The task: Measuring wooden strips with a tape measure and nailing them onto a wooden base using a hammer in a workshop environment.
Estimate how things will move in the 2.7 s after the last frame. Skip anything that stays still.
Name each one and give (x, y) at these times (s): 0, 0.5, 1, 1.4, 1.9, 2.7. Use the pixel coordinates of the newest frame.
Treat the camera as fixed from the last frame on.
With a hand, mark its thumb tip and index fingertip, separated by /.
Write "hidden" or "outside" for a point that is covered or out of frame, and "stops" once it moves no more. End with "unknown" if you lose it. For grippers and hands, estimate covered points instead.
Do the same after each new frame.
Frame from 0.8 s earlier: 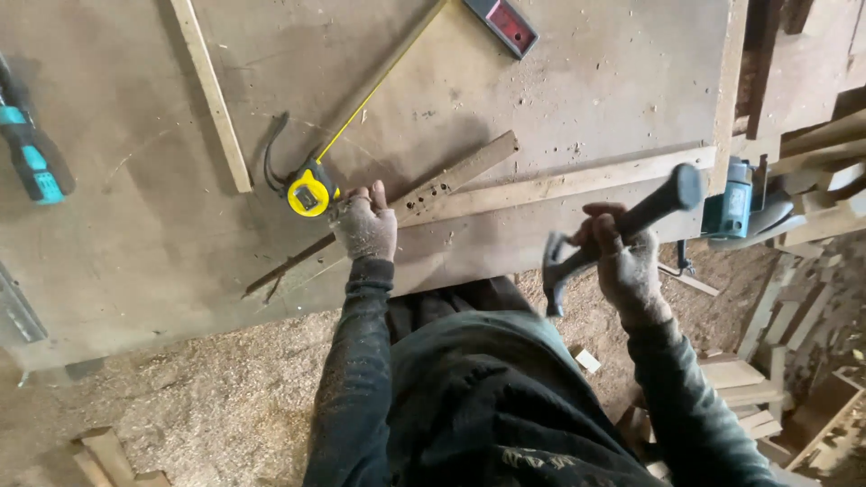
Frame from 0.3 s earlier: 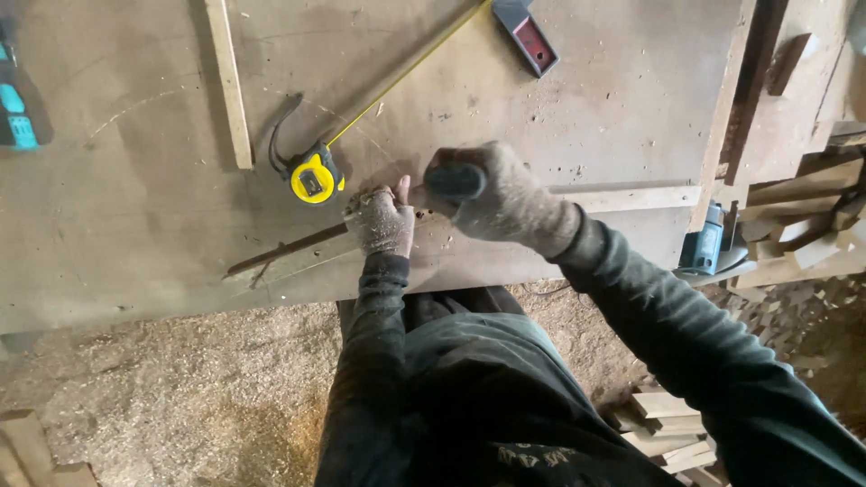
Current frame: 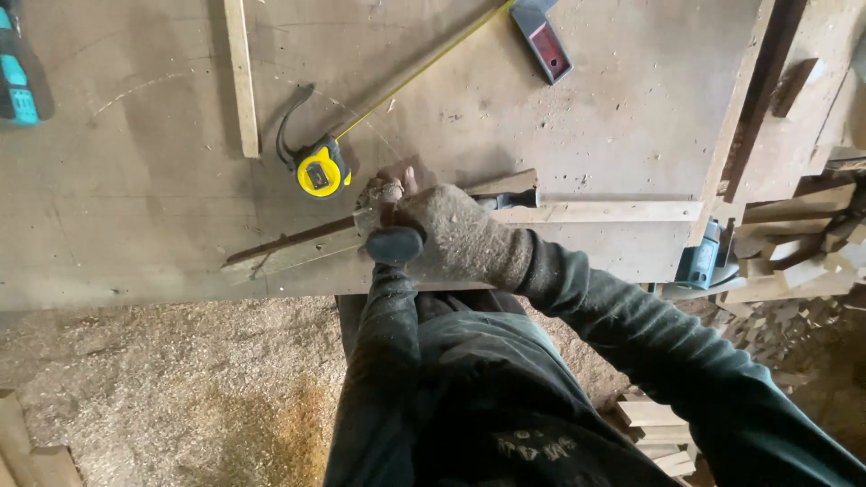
claw hammer with dark grip: (440, 223) (536, 212) (543, 206) (542, 209) (516, 232) (647, 231)
left hand: (426, 173)/(398, 179) (405, 168)/(397, 187) (404, 167)/(397, 189) (402, 169)/(395, 188) (400, 169)/(397, 190) (433, 202)/(436, 166)
right hand: (393, 239)/(396, 230) (538, 283)/(516, 265) (553, 284)/(559, 299) (534, 289)/(544, 291) (537, 284)/(535, 295) (695, 299)/(718, 309)

